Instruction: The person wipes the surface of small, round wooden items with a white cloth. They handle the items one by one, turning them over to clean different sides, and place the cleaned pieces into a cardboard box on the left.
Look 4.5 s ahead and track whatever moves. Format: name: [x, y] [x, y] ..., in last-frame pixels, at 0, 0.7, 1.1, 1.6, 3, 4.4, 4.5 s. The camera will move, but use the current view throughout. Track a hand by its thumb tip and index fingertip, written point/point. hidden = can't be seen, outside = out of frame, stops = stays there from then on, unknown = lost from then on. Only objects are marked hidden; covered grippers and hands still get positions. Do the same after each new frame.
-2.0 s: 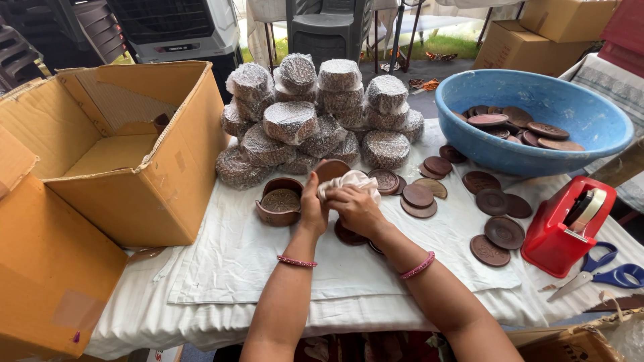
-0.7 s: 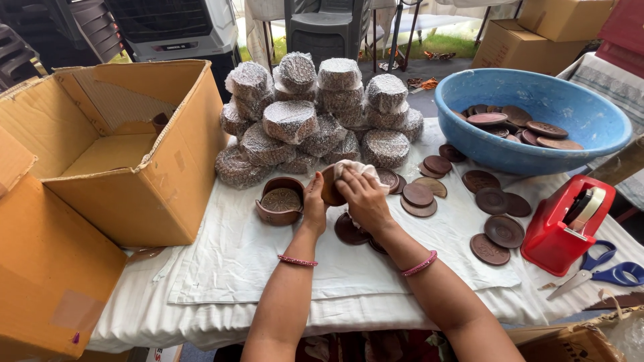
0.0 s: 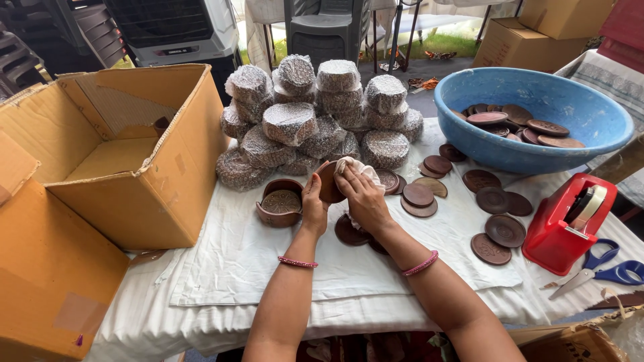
white cloth: [357, 172] [356, 174] [357, 185] [351, 185] stops
right hand: [350, 189]/[339, 172] [352, 189]/[343, 179] [343, 206]/[336, 201] [336, 208]/[326, 202] [346, 199]/[340, 195] [347, 197]/[336, 186] [341, 202]/[330, 194]

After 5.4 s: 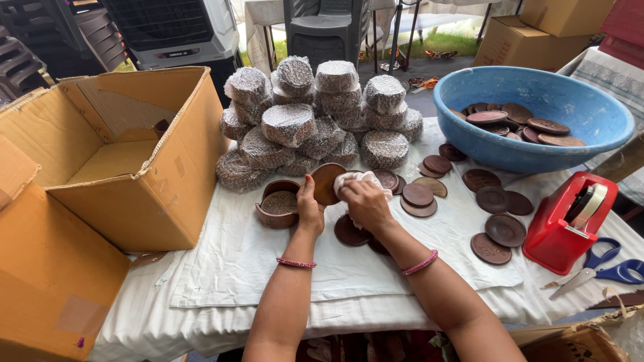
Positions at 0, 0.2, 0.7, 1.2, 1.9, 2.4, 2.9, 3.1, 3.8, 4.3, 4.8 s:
white cloth: [357, 181] [352, 176] [353, 191] [355, 190] [362, 216] [362, 216] [362, 187] [362, 183] [352, 190] [350, 197] [359, 185]
round reddish-brown wooden coaster: [328, 183] [333, 189] [283, 186] [285, 207] stops
round dark carved wooden coaster: [384, 179] [384, 179] [384, 179] [384, 179] [383, 186] [351, 186] [335, 189] [336, 192] [333, 184] [338, 185] [337, 196]
left hand: [304, 176]/[318, 170] [316, 176]/[331, 172] [272, 169]/[273, 161] [278, 180]/[270, 188] [355, 196]/[351, 196] [331, 180]/[345, 182] [315, 179]/[338, 178] [320, 180]/[341, 178] [308, 179]/[322, 165] [316, 179]/[333, 169] [324, 183]/[339, 180]
right hand: [344, 195]/[342, 189] [349, 197]/[336, 183] [340, 212]/[329, 207] [339, 202]/[333, 202] [362, 201]/[389, 173] [354, 207]/[353, 171] [350, 196]/[338, 182] [349, 196]/[337, 180] [334, 215]/[321, 200] [336, 211]/[324, 188] [340, 198]/[327, 182]

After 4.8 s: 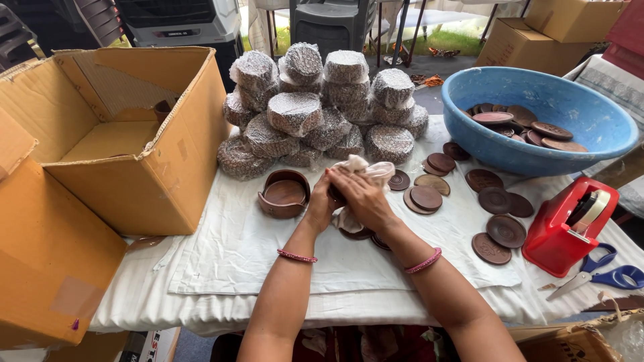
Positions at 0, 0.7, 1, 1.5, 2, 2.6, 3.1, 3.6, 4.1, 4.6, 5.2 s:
white cloth: [364, 174] [361, 172] [362, 178] [360, 178] [361, 174] [359, 179] [353, 172] [352, 170] [349, 182] stops
round dark carved wooden coaster: [339, 185] [337, 180] [329, 174] [322, 173] [335, 176] [322, 170] [333, 176] [338, 180] [322, 171] stops
left hand: [327, 172]/[342, 169] [323, 170]/[339, 166] [306, 168]/[321, 162] [301, 167]/[318, 161] [316, 167]/[338, 165] [298, 168]/[315, 160] [314, 167]/[334, 160] [319, 169]/[336, 164] [297, 167]/[317, 159] [302, 167]/[316, 153] [301, 167]/[314, 154]
right hand: [343, 186]/[331, 170] [343, 192]/[328, 175] [349, 193]/[340, 185] [341, 202]/[336, 197] [331, 201]/[324, 178] [333, 205]/[335, 189] [327, 207]/[327, 172] [333, 201]/[334, 170] [328, 212]/[327, 191] [331, 204]/[331, 184] [330, 204]/[332, 187]

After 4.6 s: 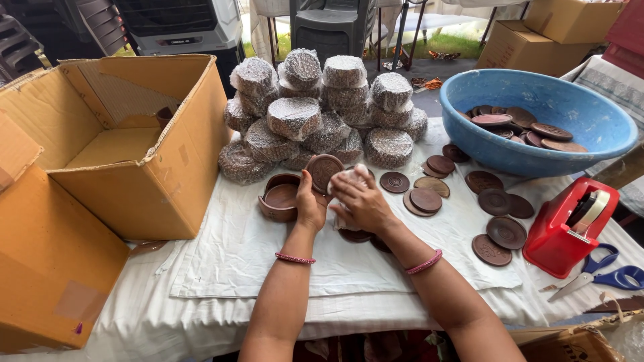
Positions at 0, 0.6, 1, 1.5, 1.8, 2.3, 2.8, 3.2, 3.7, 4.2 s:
round dark carved wooden coaster: [325, 174] [325, 175] [337, 181] [335, 177] [325, 174] [330, 177] [330, 176] [334, 181] stops
left hand: [303, 171]/[317, 157] [302, 171]/[314, 158] [319, 172]/[335, 164] [310, 171]/[336, 171] [305, 170]/[326, 162] [311, 171]/[333, 164] [306, 172]/[326, 167] [314, 172]/[334, 164] [307, 172]/[328, 167] [313, 174]/[331, 169]
right hand: [331, 208]/[332, 187] [331, 207]/[332, 190] [334, 195]/[337, 170] [325, 215]/[322, 180] [330, 201]/[334, 170] [330, 200]/[334, 169] [331, 208]/[328, 186] [330, 206]/[333, 173] [334, 200]/[336, 176] [331, 206]/[327, 182]

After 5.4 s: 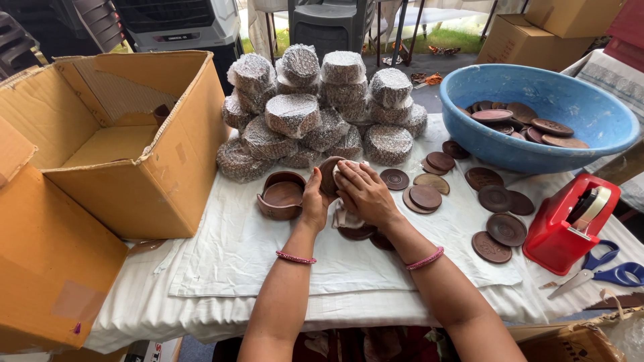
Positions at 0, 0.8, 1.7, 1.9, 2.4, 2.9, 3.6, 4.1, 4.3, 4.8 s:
right hand: [339, 191]/[336, 171] [333, 199]/[333, 172] [337, 194]/[332, 171] [336, 194]/[331, 171] [332, 202]/[325, 178] [331, 202]/[325, 177] [335, 198]/[332, 174] [333, 206]/[327, 179] [337, 194]/[338, 166] [336, 195]/[335, 170]

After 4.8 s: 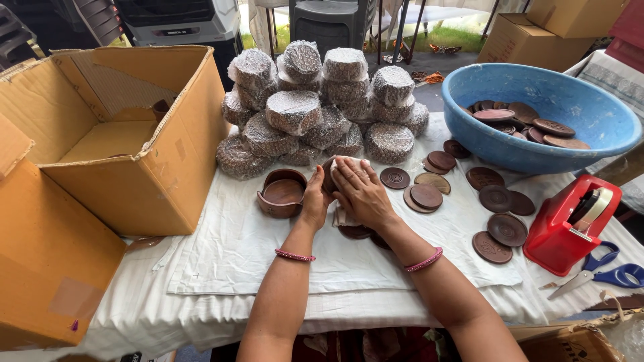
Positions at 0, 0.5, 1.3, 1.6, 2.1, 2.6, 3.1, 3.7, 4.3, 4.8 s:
white cloth: [347, 174] [349, 176] [355, 181] [351, 180] [351, 178] [352, 186] [343, 181] [346, 172] [340, 183] [342, 189]
round dark carved wooden coaster: [336, 176] [339, 175] [342, 179] [341, 175] [333, 173] [323, 172] [319, 170] [334, 177] [335, 177] [340, 180]
left hand: [317, 167]/[333, 161] [318, 168]/[335, 163] [326, 169]/[342, 165] [323, 166]/[339, 165] [326, 167]/[334, 160] [327, 170]/[324, 161] [320, 169]/[316, 160] [318, 166]/[331, 161] [316, 167]/[333, 164] [332, 174]/[338, 167]
right hand: [336, 193]/[335, 167] [341, 191]/[330, 176] [343, 195]/[347, 173] [341, 192]/[334, 183] [341, 197]/[333, 178] [372, 164]/[375, 166] [341, 188]/[351, 165] [343, 189]/[337, 166] [345, 182]/[346, 170] [347, 192]/[345, 178]

